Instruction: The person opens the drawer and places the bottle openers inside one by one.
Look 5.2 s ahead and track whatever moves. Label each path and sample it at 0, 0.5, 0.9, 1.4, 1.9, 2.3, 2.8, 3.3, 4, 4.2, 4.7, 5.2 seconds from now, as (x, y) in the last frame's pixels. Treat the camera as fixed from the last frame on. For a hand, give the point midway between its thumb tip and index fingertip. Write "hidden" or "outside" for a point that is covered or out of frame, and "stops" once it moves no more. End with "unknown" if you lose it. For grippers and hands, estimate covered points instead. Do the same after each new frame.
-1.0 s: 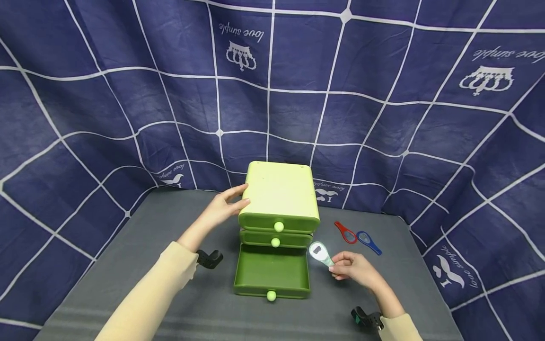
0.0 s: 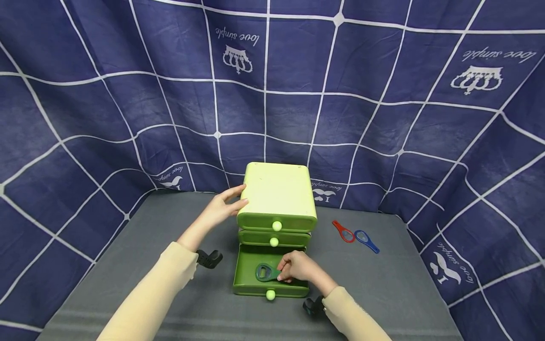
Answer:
red bottle opener: (344, 232) (344, 232) (344, 232) (344, 232) (341, 231) (342, 230) (342, 230) (342, 233) (339, 244) (335, 249) (313, 257) (278, 266)
right hand: (274, 281) (276, 277) (300, 264) (343, 234) (349, 237) (346, 237) (345, 237) (345, 242) (342, 252) (338, 256) (312, 262) (276, 270)

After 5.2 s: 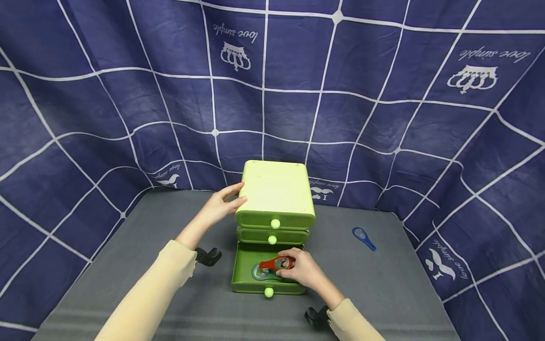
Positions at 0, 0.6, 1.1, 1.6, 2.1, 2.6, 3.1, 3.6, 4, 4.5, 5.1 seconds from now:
blue bottle opener: (363, 238) (363, 238) (363, 238) (363, 238) (362, 235) (363, 238) (363, 237) (362, 237) (344, 245) (314, 255) (273, 260)
right hand: (275, 267) (273, 270) (289, 259) (340, 236) (364, 238) (373, 248) (371, 248) (366, 252) (349, 260) (324, 264) (280, 267)

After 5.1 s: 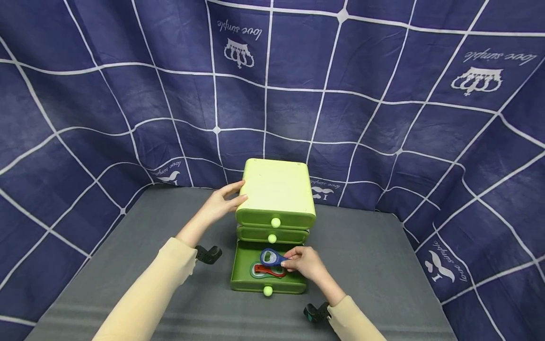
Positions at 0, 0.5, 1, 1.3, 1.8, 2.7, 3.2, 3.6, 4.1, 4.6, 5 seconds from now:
green drawer with round knob: (269, 270) (269, 270) (269, 270) (269, 270) (269, 270) (269, 269) (270, 263) (271, 254) (271, 247) stops
right hand: (280, 266) (273, 265) (274, 263) (270, 279) (259, 311) (258, 295) (260, 285) (261, 267) (261, 255) stops

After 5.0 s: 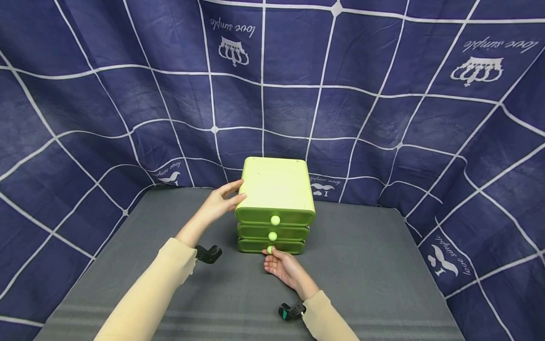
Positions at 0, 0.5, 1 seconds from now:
right hand: (262, 253) (269, 261) (298, 244)

